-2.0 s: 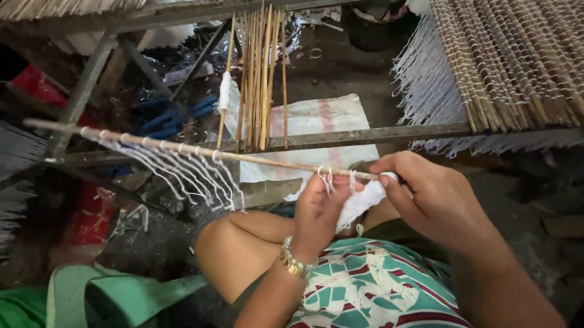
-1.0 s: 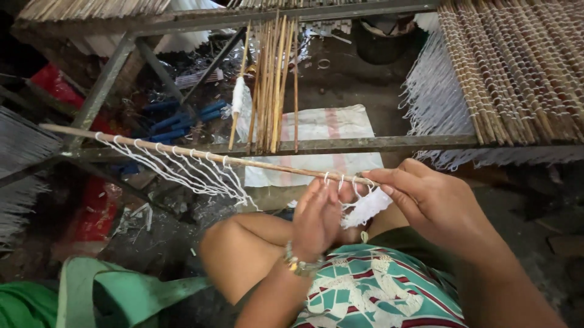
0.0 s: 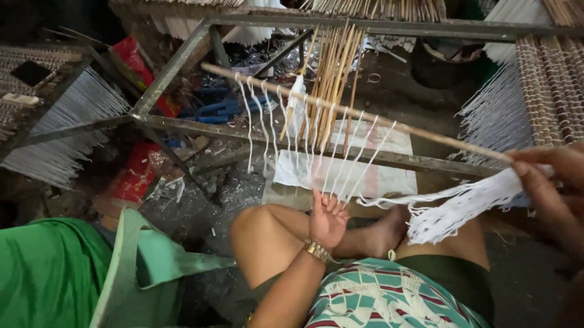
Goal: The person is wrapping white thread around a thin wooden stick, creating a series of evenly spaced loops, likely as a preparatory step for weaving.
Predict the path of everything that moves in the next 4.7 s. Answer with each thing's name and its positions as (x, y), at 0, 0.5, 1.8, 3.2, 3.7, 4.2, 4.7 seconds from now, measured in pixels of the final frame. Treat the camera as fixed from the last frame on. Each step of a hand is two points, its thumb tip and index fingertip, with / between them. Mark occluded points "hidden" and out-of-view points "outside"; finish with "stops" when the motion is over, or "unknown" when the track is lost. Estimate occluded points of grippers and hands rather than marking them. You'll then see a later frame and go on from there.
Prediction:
wooden stick with thread loops: (363, 116) (297, 148) (267, 144) (270, 135) (269, 136) (297, 135) (316, 109)
bundle of white thread: (470, 202) (430, 218) (426, 222) (423, 221) (425, 226) (426, 215) (453, 215)
left hand: (314, 190)/(326, 204) (414, 189)/(428, 186) (407, 203)/(411, 208) (404, 198)/(409, 197) (374, 183)/(387, 201) (346, 163)/(352, 173) (354, 209)/(361, 217)
right hand: (519, 174)/(511, 158) (462, 206)/(454, 198) (445, 207)/(445, 200) (453, 210)/(448, 198) (451, 207)/(446, 200) (456, 198)/(454, 193) (494, 177)/(482, 168)

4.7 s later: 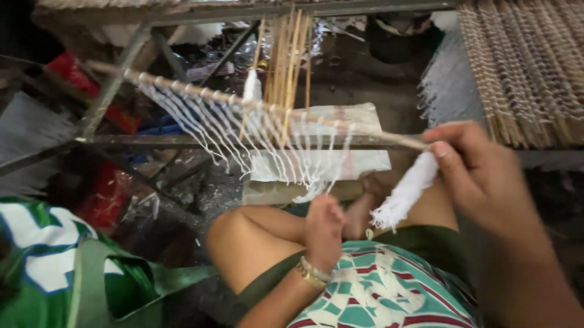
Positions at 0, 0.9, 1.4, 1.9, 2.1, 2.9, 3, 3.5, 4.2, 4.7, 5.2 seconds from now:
wooden stick with thread loops: (260, 107) (214, 131) (215, 130) (222, 157) (221, 152) (225, 167) (223, 169) (232, 171) (245, 160) (240, 125) outside
bundle of white thread: (406, 191) (382, 195) (381, 190) (380, 194) (385, 201) (419, 222) stops
left hand: (323, 198)/(331, 206) (396, 190)/(387, 184) (380, 182)/(383, 180) (358, 178)/(368, 170) (325, 174)/(337, 181) (347, 191)/(355, 188) (363, 193)/(368, 189) (369, 192)/(377, 189) (364, 189)/(365, 187) (347, 167)/(354, 188) (347, 203)/(355, 214)
right hand: (438, 149)/(427, 141) (403, 174)/(391, 165) (396, 177)/(390, 164) (399, 186)/(393, 178) (436, 201)/(427, 198) (399, 202)/(384, 201) (392, 196)/(378, 195) (390, 190)/(400, 188) (411, 187)/(397, 178) (428, 177)/(410, 167) (562, 20)/(554, 4)

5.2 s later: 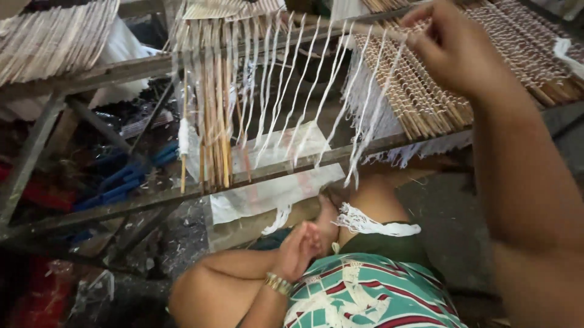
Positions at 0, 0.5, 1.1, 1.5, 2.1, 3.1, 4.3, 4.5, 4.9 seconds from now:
wooden stick with thread loops: (292, 20) (375, 44) (371, 79) (371, 78) hidden hidden hidden hidden hidden
bundle of white thread: (374, 224) (374, 224) (374, 224) (374, 224) (374, 224) (282, 224) (275, 223) (279, 210) (294, 221)
reddish-brown wooden stick: (242, 123) (242, 123) (242, 123) (242, 123) (242, 123) (242, 123) (372, 239) (366, 231) (403, 195)
left hand: (304, 224)/(315, 232) (307, 239)/(308, 245) (307, 239)/(307, 245) (306, 239)/(307, 245) (305, 241)/(307, 244) (287, 225)/(287, 221) (257, 202)/(272, 201) (270, 206)/(270, 201) (277, 215)/(275, 209)
right hand: (413, 41)/(404, 30) (406, 73)/(406, 66) (393, 130)/(391, 117) (397, 136)/(389, 125) (420, 196)/(423, 198) (261, 171)/(258, 163) (301, 223)/(307, 225) (302, 216)/(310, 217) (307, 212)/(319, 205)

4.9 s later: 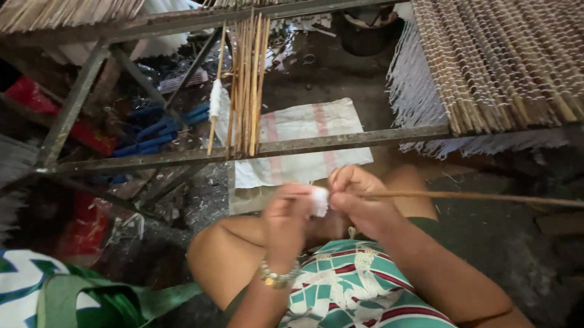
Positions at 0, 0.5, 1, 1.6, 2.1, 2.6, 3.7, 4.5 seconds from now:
bundle of white thread: (318, 201) (282, 202) (346, 211) (339, 195) (332, 194) (332, 199) (344, 193) (344, 202)
reddish-brown wooden stick: (447, 195) (208, 186) (318, 188) (289, 182) (299, 177) (296, 176) (288, 177) (319, 174)
left hand: (303, 193)/(302, 186) (254, 186)/(244, 173) (264, 196)/(273, 186) (323, 196)/(325, 190) (300, 188)/(308, 189) (292, 190)/(303, 187) (334, 195)/(332, 188) (301, 187)/(291, 188)
right hand: (334, 195)/(348, 190) (378, 203)/(369, 186) (345, 191)/(342, 187) (342, 186)/(340, 181) (348, 188)/(349, 180) (348, 184)/(351, 178) (342, 176)/(347, 178) (354, 176)/(362, 176)

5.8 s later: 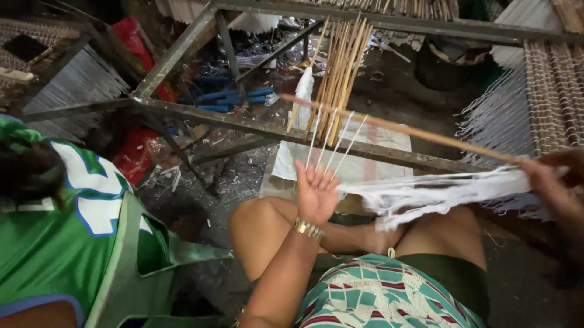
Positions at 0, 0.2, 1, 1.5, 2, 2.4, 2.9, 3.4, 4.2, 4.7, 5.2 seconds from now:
bundle of white thread: (447, 194) (457, 194) (429, 208) (416, 209) (427, 207) (419, 209) (422, 209) (425, 210) (418, 217) (425, 209) (418, 214)
reddish-brown wooden stick: (420, 134) (427, 108) (390, 175) (389, 173) (375, 172) (377, 166) (392, 173) (389, 168) (393, 174) (394, 172) (389, 170)
left hand: (296, 162)/(312, 181) (302, 180)/(311, 186) (418, 196)/(426, 198) (397, 184)/(398, 184) (421, 207)/(411, 210) (403, 187)/(407, 181) (402, 196)/(403, 177) (378, 176)/(390, 194) (397, 192)/(389, 190) (398, 190)/(401, 191) (378, 179)/(386, 193)
right hand: (526, 165)/(530, 164) (542, 145)/(539, 148) (454, 196)/(447, 194) (449, 200)/(446, 194) (440, 200)/(442, 191) (442, 199)/(448, 187) (456, 199)/(451, 188) (454, 193)/(446, 190) (452, 197)/(445, 192) (457, 197)/(448, 191) (451, 195)/(443, 188)

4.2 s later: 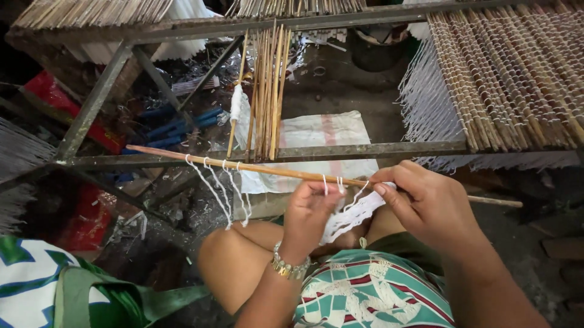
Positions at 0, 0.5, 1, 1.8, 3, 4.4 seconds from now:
bundle of white thread: (356, 213) (362, 203) (356, 209) (362, 188) (366, 192) (367, 192)
reddish-brown wooden stick: (324, 178) (325, 175) (321, 174) (330, 150) (279, 163) (275, 162)
left hand: (337, 192)/(329, 191) (332, 192)/(337, 192) (314, 186)/(324, 197) (269, 172)/(284, 189) (349, 190)/(359, 187) (353, 186)/(363, 188)
right hand: (379, 187)/(374, 182) (384, 185)/(378, 180) (378, 185)/(372, 179) (397, 159)/(391, 154) (378, 184)/(379, 172) (366, 190)/(380, 180)

